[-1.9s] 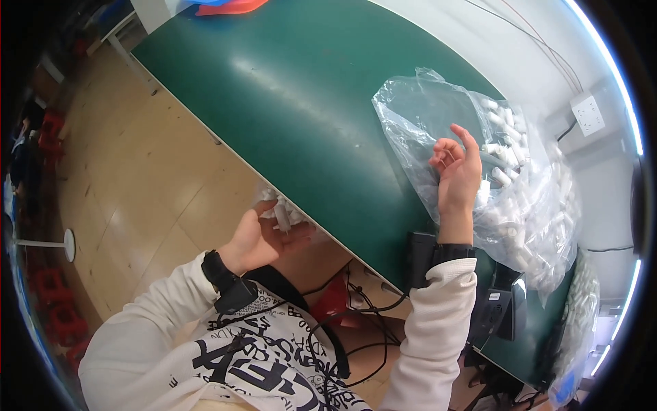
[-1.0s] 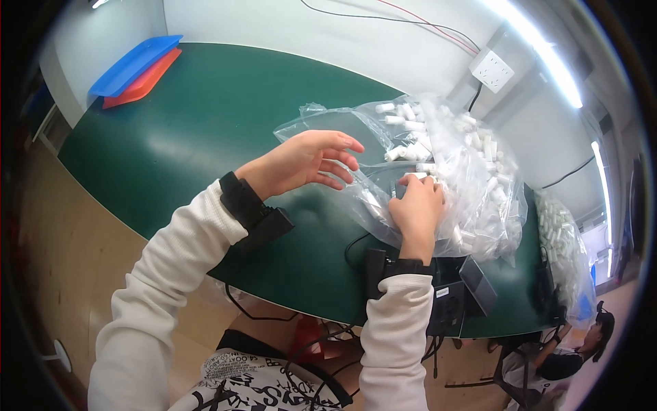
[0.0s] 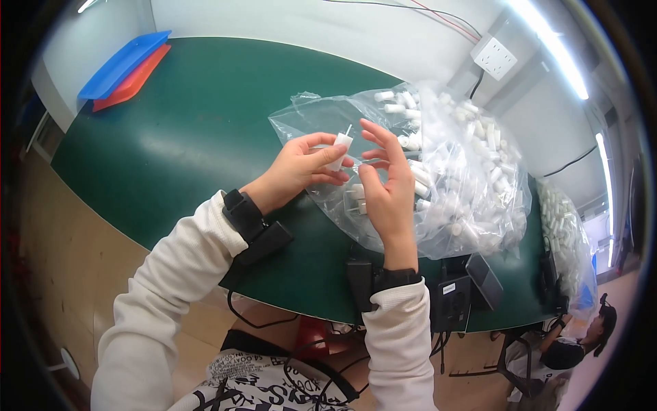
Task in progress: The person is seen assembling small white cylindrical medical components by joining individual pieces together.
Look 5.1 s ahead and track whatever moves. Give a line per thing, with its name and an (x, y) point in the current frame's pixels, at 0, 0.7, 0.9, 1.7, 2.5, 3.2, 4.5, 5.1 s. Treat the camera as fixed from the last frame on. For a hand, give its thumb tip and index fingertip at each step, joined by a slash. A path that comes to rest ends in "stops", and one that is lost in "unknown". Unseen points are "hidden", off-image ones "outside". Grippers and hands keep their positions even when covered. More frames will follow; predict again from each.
white cylindrical component: (340, 150) (331, 142) (322, 145) (323, 158) (319, 170) (326, 155) (294, 128) (171, 187)
white cylindrical component: hidden (385, 153) (386, 155) (385, 153) (386, 174) (357, 173) (327, 120) (213, 188)
left hand: (339, 143)/(347, 142) (326, 135)/(344, 147) (317, 123)/(339, 155) (320, 129)/(323, 172) (336, 146)/(317, 180) (358, 173)/(356, 166) (309, 110)/(321, 124) (178, 194)/(212, 178)
right hand: (366, 165)/(365, 130) (383, 160)/(390, 157) (397, 151)/(384, 145) (390, 152)/(390, 141) (401, 157)/(382, 172) (389, 146)/(356, 145) (324, 168)/(329, 161) (313, 181)/(292, 166)

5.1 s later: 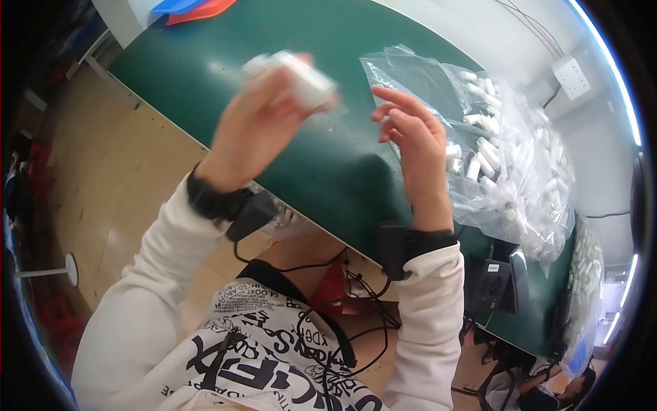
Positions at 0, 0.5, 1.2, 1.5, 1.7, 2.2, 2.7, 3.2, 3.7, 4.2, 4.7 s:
white cylindrical component: (438, 142) (438, 142) (438, 142) (438, 142) (438, 142) (427, 123) (430, 111) (413, 114) (409, 111) (410, 113) (414, 115)
white cylindrical component: hidden hidden hidden (440, 154) (439, 150) (488, 116) (470, 134) (461, 132) stops
left hand: (268, 74)/(305, 74) (255, 202)/(280, 209) (281, 348)/(304, 365) (300, 354)/(300, 363) (416, 152)/(431, 133) (420, 127)/(429, 126) (428, 89)/(449, 125) (425, 92)/(418, 119) (424, 89)/(410, 119) (424, 86)/(412, 120) (417, 87)/(420, 120)
right hand: (398, 111)/(379, 94) (413, 111)/(399, 102) (469, 149)/(470, 136) (451, 164)/(451, 147) (443, 150)/(444, 135) (482, 116)/(486, 108) (488, 123)/(467, 130) (476, 118)/(455, 132) (473, 119)/(451, 132) (478, 120)/(455, 133) (483, 118)/(454, 128)

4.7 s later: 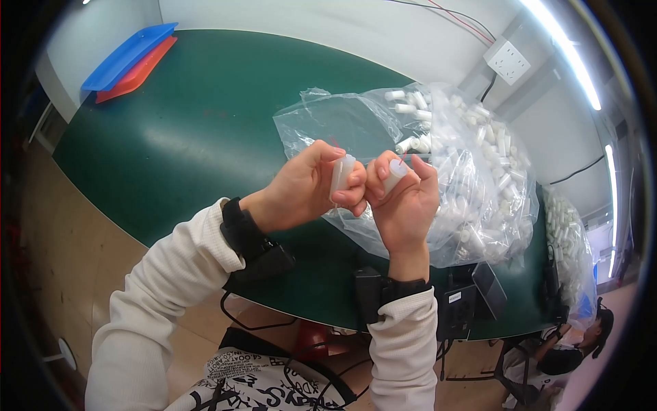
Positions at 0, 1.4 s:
white cylindrical component: (342, 176) (265, 157)
white cylindrical component: (393, 176) (360, 173)
left hand: (339, 146)/(347, 184) (270, 166)/(280, 145)
right hand: (418, 156)/(387, 177) (360, 153)/(340, 151)

